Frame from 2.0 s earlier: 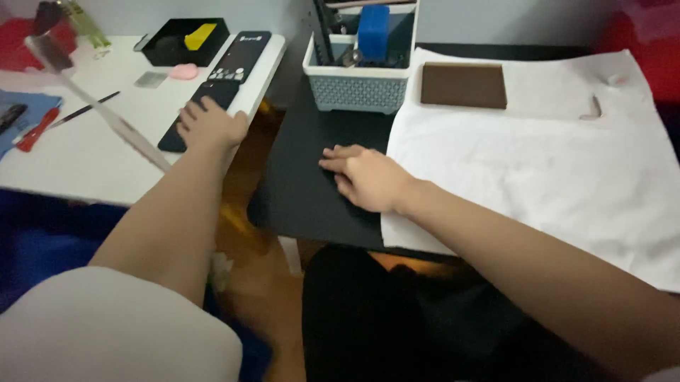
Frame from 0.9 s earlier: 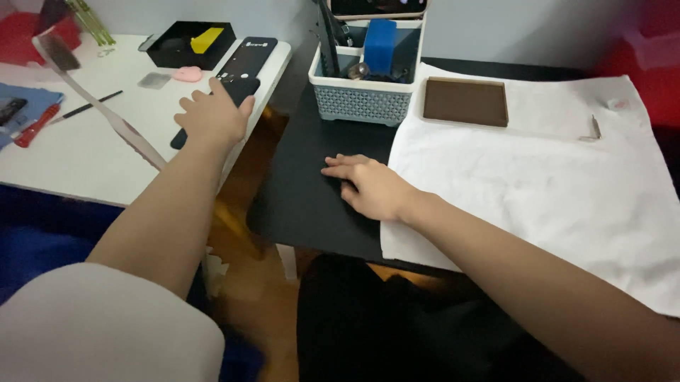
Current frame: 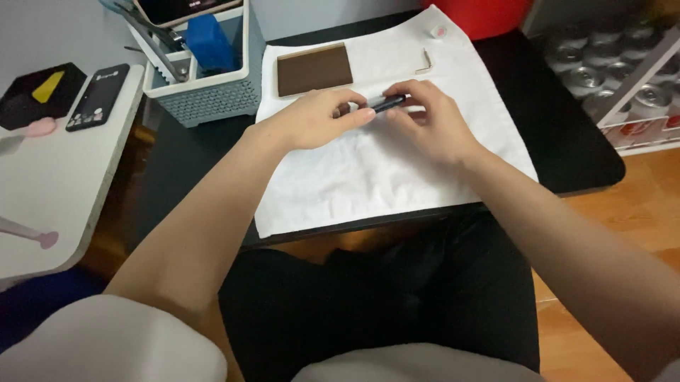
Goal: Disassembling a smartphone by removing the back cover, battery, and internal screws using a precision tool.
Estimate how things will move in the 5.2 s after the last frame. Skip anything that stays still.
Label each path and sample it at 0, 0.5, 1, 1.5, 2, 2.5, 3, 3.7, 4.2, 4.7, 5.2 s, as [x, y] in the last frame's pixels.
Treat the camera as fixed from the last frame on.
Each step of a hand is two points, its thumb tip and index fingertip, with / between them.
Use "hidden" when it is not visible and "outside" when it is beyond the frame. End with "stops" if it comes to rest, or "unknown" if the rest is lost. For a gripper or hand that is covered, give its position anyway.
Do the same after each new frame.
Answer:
black smartphone: [367, 107] [342, 117] [345, 116] [337, 119] [340, 120] [337, 122] [341, 122] [343, 121] [346, 132] [350, 145] [352, 145]
small SIM card tray: hidden hidden hidden hidden hidden hidden hidden hidden [354, 72] [312, 72] hidden
left hand: [372, 113]/[368, 113] [326, 130]/[343, 119] [327, 128]/[337, 114] [327, 131]/[338, 117] [325, 133]/[338, 120] [324, 136]/[331, 119] [325, 139]/[333, 121] [326, 138]/[333, 121] [333, 146]/[339, 126] [320, 132]/[325, 117] [291, 108]/[284, 99]
right hand: [389, 113]/[385, 97] [386, 109]/[381, 102] [386, 110]/[382, 102] [389, 104]/[388, 101] [394, 102]/[389, 103] [386, 106]/[391, 103] [392, 106]/[393, 106] [394, 102]/[396, 111] [370, 61]/[372, 65] [314, 54]/[314, 56] [288, 69]/[292, 69]

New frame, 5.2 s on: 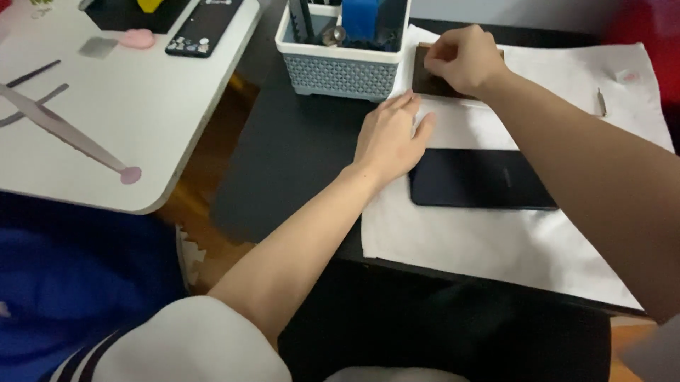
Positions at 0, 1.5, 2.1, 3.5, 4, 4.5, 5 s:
black smartphone: [483, 179] [482, 177] [501, 148] [486, 130] [488, 129] stops
left hand: [431, 114]/[417, 97] [482, 203]/[473, 138] [509, 159]/[484, 167] [504, 138]/[415, 89] [500, 132]/[429, 84] [479, 125]/[439, 103] [472, 123]/[443, 106]
right hand: [428, 61]/[431, 63] [503, 132]/[501, 117] [551, 171]/[574, 128] [508, 130]/[550, 123] [519, 127]/[548, 122] [542, 121]/[550, 120] [541, 122]/[546, 121]

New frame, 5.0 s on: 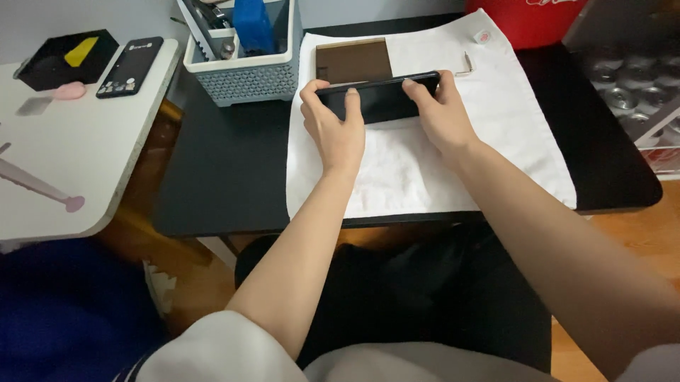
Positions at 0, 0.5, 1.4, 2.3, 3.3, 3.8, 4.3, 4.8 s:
left hand: [352, 95]/[327, 86] [369, 86]/[319, 56] [375, 92]/[327, 78] [370, 98]/[333, 79] [368, 104]/[321, 66] [351, 105]/[325, 70] [338, 103]/[327, 77] [315, 96]/[336, 79]
right hand: [407, 84]/[417, 84] [411, 83]/[427, 82] [408, 86]/[425, 88] [419, 93]/[431, 93] [416, 101]/[431, 100] [418, 101]/[434, 99] [419, 102]/[433, 99] [424, 102]/[437, 98]

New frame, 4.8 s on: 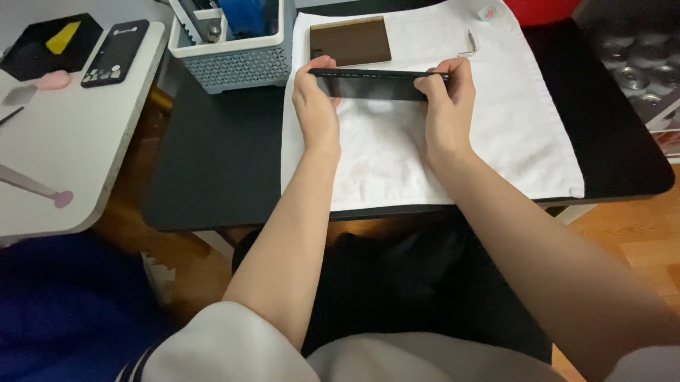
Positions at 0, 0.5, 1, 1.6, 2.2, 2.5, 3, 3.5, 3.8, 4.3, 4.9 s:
black smartphone: [378, 84] [384, 73] [387, 74] [388, 74] [392, 73] [398, 63] [399, 44] [406, 50] [408, 51] [414, 51] [414, 54]
left hand: [308, 81]/[330, 61] [317, 53]/[326, 48] [323, 62]/[326, 51] [325, 69]/[322, 57] [325, 66]/[330, 52] [336, 51]/[338, 36] [387, 27]/[365, 2] [409, 28]/[365, 11] [398, 30]/[371, 19] [379, 38]/[380, 25] [376, 42]/[385, 30]
right hand: [424, 84]/[437, 79] [442, 81]/[454, 84] [447, 81]/[451, 77] [449, 83]/[452, 78] [455, 78]/[456, 76] [462, 72]/[460, 73] [451, 64]/[451, 57] [454, 68]/[457, 70] [454, 72]/[457, 74] [460, 71]/[461, 71] [462, 71]/[464, 73]

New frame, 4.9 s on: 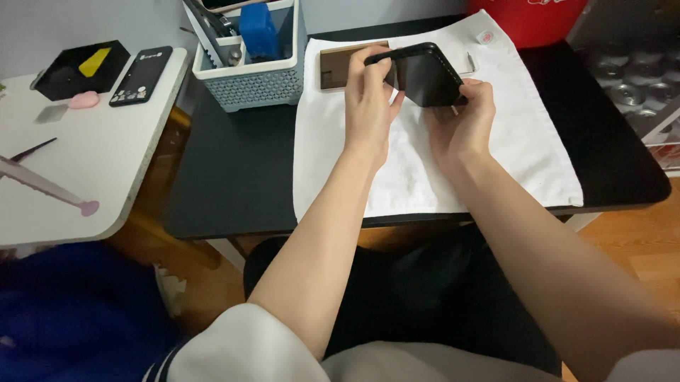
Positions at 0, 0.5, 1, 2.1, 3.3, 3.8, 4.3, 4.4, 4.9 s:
black smartphone: [416, 74] [412, 77] [410, 79] [366, 97] [348, 107] stops
left hand: [382, 65]/[390, 54] [369, 73]/[381, 62] [353, 68]/[371, 64] [294, 92]/[306, 95] [271, 103]/[315, 113] [276, 101]/[301, 112] [279, 94]/[305, 116] stops
right hand: [461, 90]/[463, 91] [460, 89]/[460, 93] [456, 90]/[455, 91] [415, 91]/[428, 50] [391, 97]/[407, 70] [393, 96]/[382, 91] [401, 91]/[383, 89] [401, 93]/[386, 92] [405, 92]/[388, 92]

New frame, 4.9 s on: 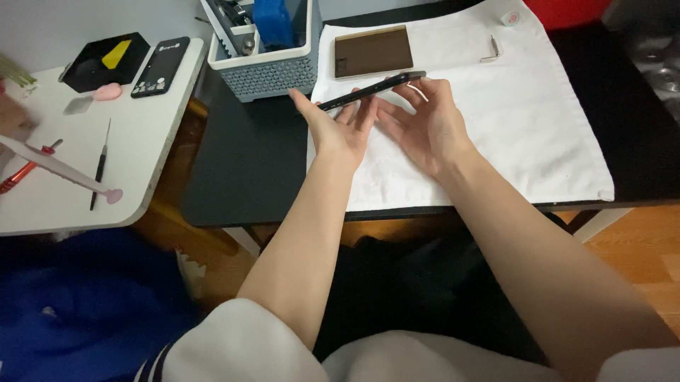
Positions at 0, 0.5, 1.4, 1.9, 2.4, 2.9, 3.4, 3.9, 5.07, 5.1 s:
black smartphone: [362, 92] [361, 95] [362, 81] [377, 95] [371, 97] [386, 82] [389, 75] [396, 88] [423, 76] [424, 77]
left hand: [290, 86]/[320, 108] [290, 89]/[318, 108] [354, 71]/[291, 68] [383, 63]/[320, 68] [368, 97]/[347, 74] [354, 14]/outside [373, 60]/outside [370, 39]/[389, 1] [410, 1]/outside [411, 1]/outside
right hand: [420, 79]/[402, 79] [420, 84]/[402, 80] [407, 67]/[390, 90] [392, 86]/[379, 97] [351, 70]/[348, 82] [376, 104]/[363, 80] [384, 103]/[366, 16] [367, 91]/[350, 51] [443, 22]/[409, 7] [444, 23]/[409, 9]

